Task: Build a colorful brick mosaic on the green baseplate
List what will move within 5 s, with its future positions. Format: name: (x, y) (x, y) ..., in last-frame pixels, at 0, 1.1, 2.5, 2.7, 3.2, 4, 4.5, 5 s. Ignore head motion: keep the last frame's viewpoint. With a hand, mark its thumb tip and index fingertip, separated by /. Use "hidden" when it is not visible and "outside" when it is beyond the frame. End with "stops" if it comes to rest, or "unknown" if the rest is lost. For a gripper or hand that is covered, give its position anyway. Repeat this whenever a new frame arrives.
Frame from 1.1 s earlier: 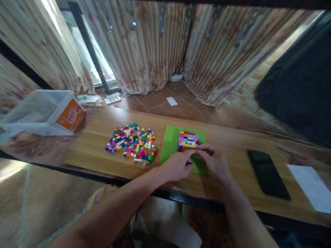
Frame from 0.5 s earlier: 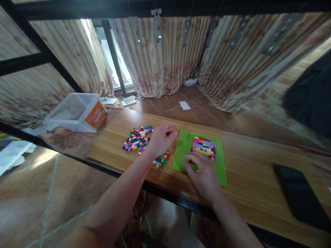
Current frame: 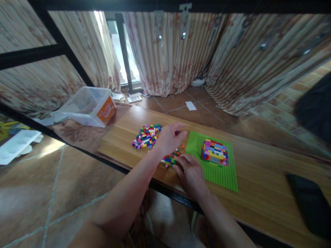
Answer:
left hand: (185, 134)/(187, 128) (197, 145)/(200, 146) (202, 157)/(203, 157) (207, 163)/(211, 161) (214, 176)/(223, 163) stops
right hand: (175, 165)/(174, 161) (196, 156)/(198, 150) (233, 156)/(230, 153) (231, 159)/(227, 157) (223, 160)/(221, 157) (223, 158)/(223, 155) stops

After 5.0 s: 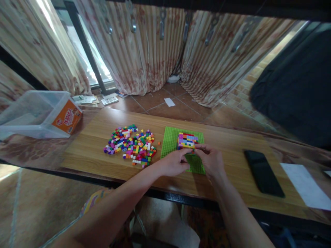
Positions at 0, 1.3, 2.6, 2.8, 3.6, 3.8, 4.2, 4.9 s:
green baseplate with brick mosaic: (183, 149) (183, 149) (183, 149) (184, 151) (185, 153) (186, 153) (185, 153) (190, 152)
small red brick: hidden hidden hidden hidden hidden hidden (155, 153) (170, 150)
left hand: (188, 167)/(194, 152) (187, 154)/(190, 144) (178, 151)/(180, 145) (177, 152)/(180, 145) (169, 150)/(172, 149) (153, 152)/(154, 151) (152, 156)/(154, 154) (166, 151)/(168, 153)
right hand: (194, 149)/(194, 146) (190, 152)/(186, 151) (192, 151)/(195, 149) (193, 151)/(196, 149) (200, 141)/(198, 139) (202, 141)/(199, 140) (201, 140)/(199, 139) (179, 152)/(176, 146)

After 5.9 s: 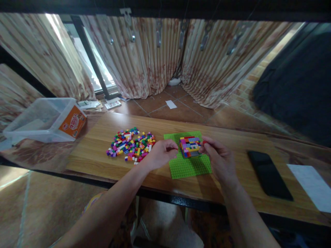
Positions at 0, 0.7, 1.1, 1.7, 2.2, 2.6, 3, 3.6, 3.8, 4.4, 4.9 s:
left hand: (178, 152)/(178, 153) (178, 153)/(184, 153) (177, 152)/(184, 153) (177, 152)/(183, 154) (176, 152)/(182, 154) (177, 153)/(182, 156) (177, 153)/(182, 156) (176, 153)/(182, 155) (176, 153)/(180, 153) (185, 156)/(187, 154) (188, 152)/(185, 147)
right hand: (205, 144)/(203, 138) (201, 148)/(199, 147) (199, 149)/(194, 145) (196, 152)/(195, 152) (197, 151)/(196, 151) (197, 151)/(198, 149) (199, 150)/(198, 148) (197, 149)/(199, 148) (197, 148)/(198, 147) (188, 151)/(185, 150) (186, 155)/(183, 150)

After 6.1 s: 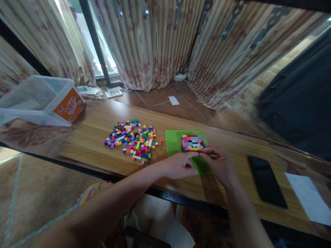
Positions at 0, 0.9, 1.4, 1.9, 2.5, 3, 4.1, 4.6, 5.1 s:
small orange brick: (160, 142) (160, 142) hidden hidden (187, 147) (186, 147) hidden hidden hidden
left hand: (198, 174)/(205, 159) (199, 175)/(205, 158) (171, 147)/(175, 146) (159, 143)/(162, 146) (189, 153)/(189, 148) (190, 150)/(188, 144) (193, 165)/(199, 156) (196, 169)/(202, 157) (196, 169)/(202, 157)
right hand: (201, 153)/(202, 152) (200, 152)/(201, 150) (203, 151)/(202, 150) (208, 147)/(207, 148) (189, 148)/(185, 144) (189, 149)/(186, 145) (198, 152)/(196, 150) (200, 150)/(200, 147) (199, 149)/(199, 146)

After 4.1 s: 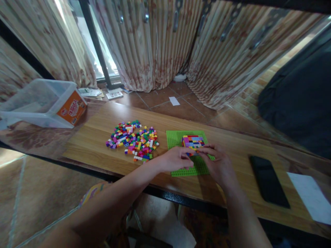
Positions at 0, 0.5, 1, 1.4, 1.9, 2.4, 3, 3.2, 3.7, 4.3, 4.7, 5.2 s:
left hand: (194, 165)/(200, 156) (197, 169)/(203, 157) (197, 169)/(203, 157) (195, 166)/(199, 154) (194, 156)/(195, 147) (191, 159)/(194, 148) (193, 166)/(199, 158) (195, 169)/(202, 158) (197, 171)/(203, 156) (198, 172)/(202, 158) (158, 141)/(163, 141) (153, 143)/(157, 145)
right hand: (199, 152)/(197, 151) (201, 150)/(201, 148) (200, 149)/(200, 146) (204, 148)/(203, 145) (195, 155)/(191, 152) (192, 156)/(188, 154) (202, 154)/(200, 154) (201, 154)/(199, 153) (201, 152)/(201, 149) (200, 152)/(200, 152) (205, 149)/(204, 150) (205, 148)/(204, 149)

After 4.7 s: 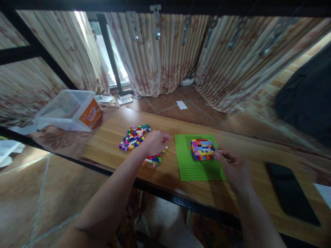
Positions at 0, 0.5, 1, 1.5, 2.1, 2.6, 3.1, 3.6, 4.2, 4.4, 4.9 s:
small white brick: (167, 147) (167, 147) (192, 150) (200, 152) hidden hidden hidden hidden hidden hidden hidden
left hand: (167, 144)/(172, 145) (162, 146)/(166, 148) (191, 152)/(190, 153) (197, 156)/(197, 157) (194, 161)/(200, 159) (199, 170)/(207, 162) (200, 170)/(208, 161) (200, 170)/(208, 162) (200, 160)/(204, 155) (199, 159)/(203, 152) (198, 161)/(202, 158)
right hand: (215, 153)/(213, 155) (215, 152)/(213, 153) (201, 153)/(199, 151) (200, 155)/(197, 153) (210, 156)/(208, 156) (208, 155)/(208, 154) (209, 154)/(209, 154) (208, 153)/(208, 154) (205, 156)/(201, 155) (202, 157)/(198, 155) (211, 158)/(209, 157)

